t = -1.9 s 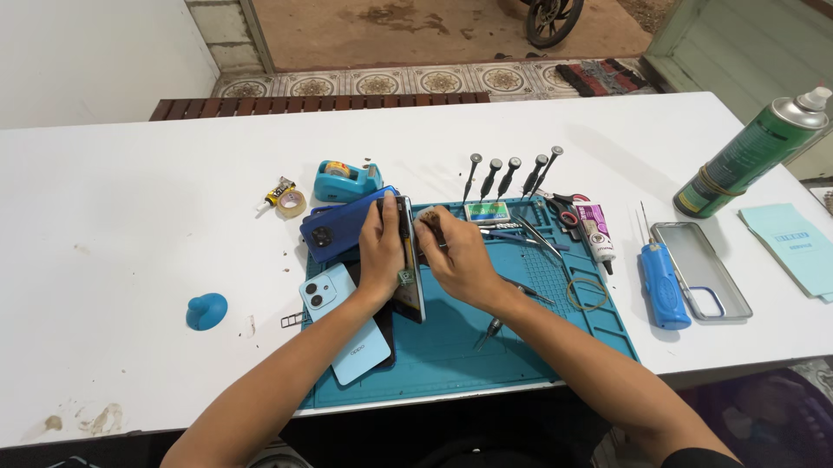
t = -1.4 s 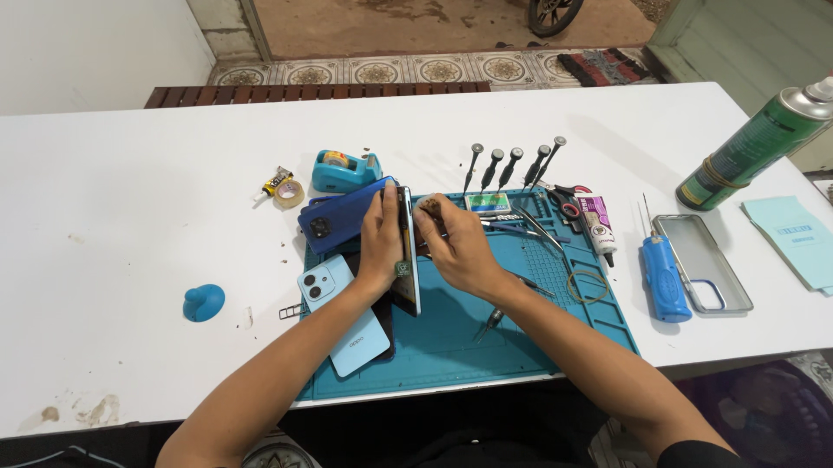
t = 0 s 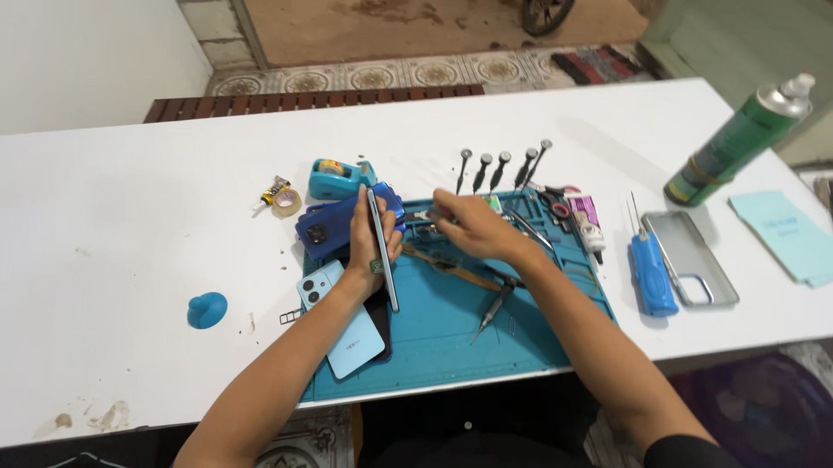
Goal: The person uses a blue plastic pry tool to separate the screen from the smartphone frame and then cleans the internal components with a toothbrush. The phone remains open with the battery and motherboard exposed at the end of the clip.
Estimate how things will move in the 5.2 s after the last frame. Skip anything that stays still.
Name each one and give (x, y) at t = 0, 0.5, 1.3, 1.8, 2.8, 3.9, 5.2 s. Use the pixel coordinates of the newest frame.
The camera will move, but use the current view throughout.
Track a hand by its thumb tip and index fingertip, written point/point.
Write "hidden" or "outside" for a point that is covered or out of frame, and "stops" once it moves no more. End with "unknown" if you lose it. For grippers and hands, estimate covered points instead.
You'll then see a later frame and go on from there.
opened smartphone with exposed battery: (383, 250) (387, 255) (391, 260) (393, 261) (405, 245) (383, 265) (386, 259)
blue plastic pry card: (419, 227) (412, 228) (418, 228) (421, 228) (437, 215) (408, 238) (403, 243)
left hand: (358, 179)/(385, 205) (366, 185)/(389, 213) (379, 206)/(392, 218) (380, 207)/(395, 215) (355, 207)/(392, 207) (355, 188)/(374, 225) (348, 184)/(373, 225)
right hand: (424, 221)/(437, 215) (402, 226)/(401, 198) (405, 226)/(407, 237) (405, 226)/(402, 235) (419, 200)/(410, 208) (402, 226)/(398, 242) (390, 242)/(392, 242)

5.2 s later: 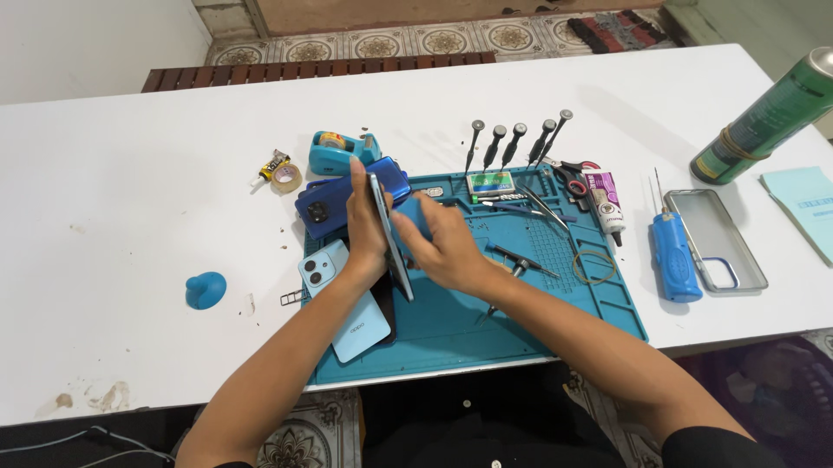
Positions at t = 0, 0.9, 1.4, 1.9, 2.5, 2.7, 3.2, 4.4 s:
opened smartphone with exposed battery: (392, 238) (396, 227) (398, 225) (377, 206) (415, 219) (377, 196) (360, 195) (384, 207)
blue plastic pry card: (409, 221) (428, 214) (441, 203) (418, 230) (468, 192) (454, 186) (476, 195) (476, 195)
round translucent pry pick with brown pattern: hidden hidden hidden hidden hidden (448, 246) (448, 246) (418, 209)
left hand: (351, 158)/(378, 202) (384, 161)/(403, 172) (395, 179)/(417, 182) (358, 163)/(382, 152) (418, 188)/(423, 187) (341, 168)/(392, 186) (316, 170)/(382, 180) (359, 175)/(397, 188)
right hand: (395, 220)/(398, 220) (403, 213)/(409, 221) (411, 204)/(407, 212) (392, 242)/(393, 247) (421, 188)/(407, 193) (415, 189)/(423, 206) (419, 204)/(433, 175) (407, 218)/(420, 212)

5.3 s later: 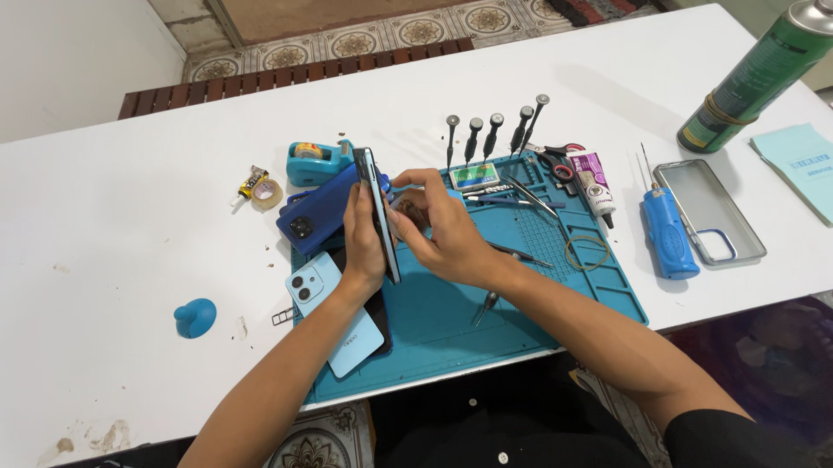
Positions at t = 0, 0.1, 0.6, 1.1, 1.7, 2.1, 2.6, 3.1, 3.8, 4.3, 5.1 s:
opened smartphone with exposed battery: (380, 216) (380, 215) (379, 214) (382, 215) (382, 211) (379, 206) (379, 185) (384, 184) (389, 187) (387, 183) (371, 179)
round translucent pry pick with brown pattern: (409, 209) (410, 208) (410, 208) (411, 208) (409, 216) (407, 218) (409, 194) (407, 213) (402, 227) (403, 228) (398, 232)
left hand: (360, 187)/(383, 200) (362, 187)/(384, 199) (360, 182)/(384, 198) (364, 184)/(386, 201) (362, 185)/(387, 200) (356, 180)/(385, 198) (377, 176)/(389, 170) (380, 173)/(393, 196) (383, 173)/(396, 199) (381, 168)/(392, 195) (365, 166)/(378, 198)
right hand: (391, 218)/(397, 186) (393, 216)/(399, 183) (391, 218)/(396, 184) (395, 214)/(398, 186) (395, 222)/(394, 193) (393, 222)/(392, 194) (398, 204)/(395, 213) (392, 227)/(404, 240) (392, 234)/(402, 270) (393, 236)/(385, 255) (386, 242)/(386, 249)

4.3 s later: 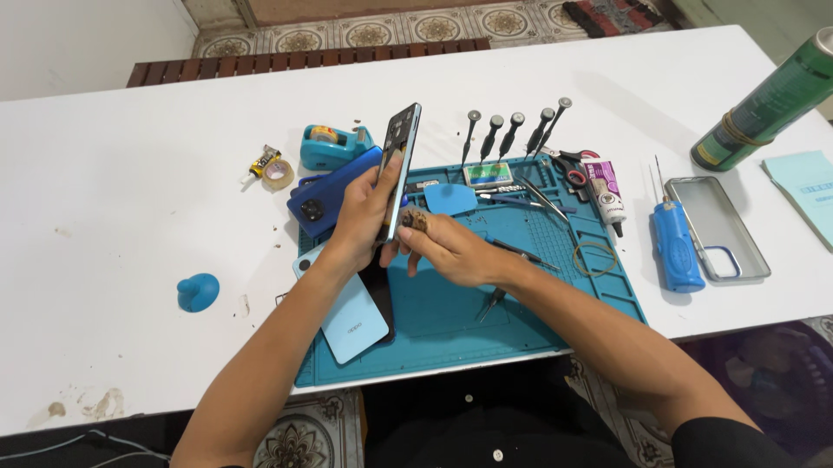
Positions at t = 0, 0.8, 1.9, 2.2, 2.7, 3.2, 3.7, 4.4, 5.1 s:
opened smartphone with exposed battery: (400, 174) (383, 168) (365, 169) (353, 170) (353, 161) (346, 157) (388, 185) (410, 197) (416, 203)
round translucent pry pick with brown pattern: (413, 220) (407, 224) (401, 226) (389, 228) (415, 215) (419, 200) (428, 179) (457, 160) (464, 155)
left hand: (395, 158)/(402, 187) (378, 155)/(389, 188) (354, 157)/(379, 188) (341, 157)/(364, 178) (343, 154)/(356, 155) (336, 154)/(346, 151) (383, 168)/(400, 181) (412, 186)/(419, 187) (417, 191)/(428, 196)
right hand: (401, 227)/(391, 245) (394, 233)/(392, 240) (393, 231)/(393, 243) (386, 244)/(388, 246) (394, 225)/(399, 229) (399, 200)/(399, 217) (417, 185)/(412, 201) (444, 163)/(430, 183) (450, 158)/(442, 180)

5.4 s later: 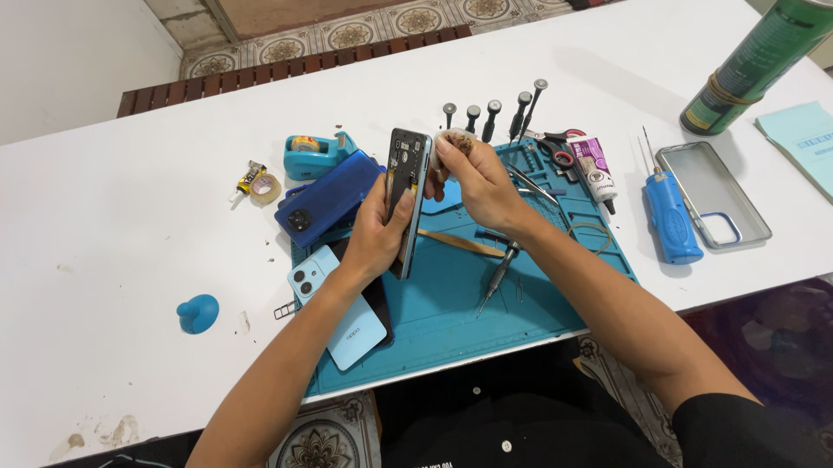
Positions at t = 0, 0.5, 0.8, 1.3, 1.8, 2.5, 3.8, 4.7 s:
round translucent pry pick with brown pattern: (453, 144) (455, 146) (455, 144) (461, 119) (461, 114) (461, 120) (440, 130) (431, 172)
left hand: (409, 192)/(417, 194) (411, 195)/(434, 194) (419, 196)/(415, 201) (427, 197)/(402, 196) (432, 205)/(406, 200) (432, 204)/(406, 207) (403, 184)/(391, 167) (384, 180)/(380, 171)
right hand: (439, 142)/(433, 172) (438, 142)/(434, 171) (437, 134)/(442, 169) (442, 122)/(443, 144) (444, 123)/(446, 144) (446, 130)/(459, 148) (429, 144)/(429, 144) (411, 178)/(421, 197)

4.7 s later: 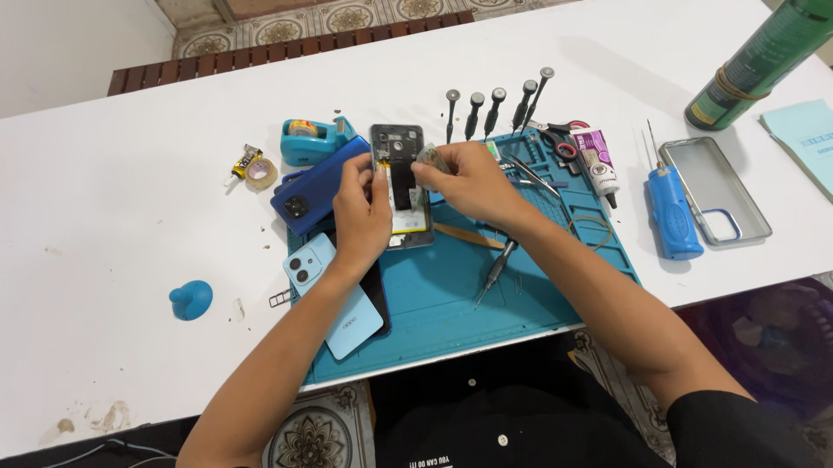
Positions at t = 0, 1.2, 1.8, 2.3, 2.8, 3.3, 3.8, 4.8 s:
opened smartphone with exposed battery: (402, 187) (395, 184) (400, 182) (401, 185) (400, 188) (397, 200) (403, 203) (378, 177)
left hand: (382, 168)/(379, 159) (381, 166)/(371, 156) (385, 161)/(374, 148) (398, 165)/(381, 149) (411, 174)/(397, 155) (432, 194)/(392, 160) (432, 199)/(396, 149) (328, 156)/(394, 158)
right hand: (410, 167)/(420, 187) (402, 214)/(411, 208) (415, 189)/(425, 182) (420, 159)/(423, 151) (431, 136)/(420, 127) (417, 157)/(409, 151) (424, 151)/(408, 145) (408, 222)/(397, 185)

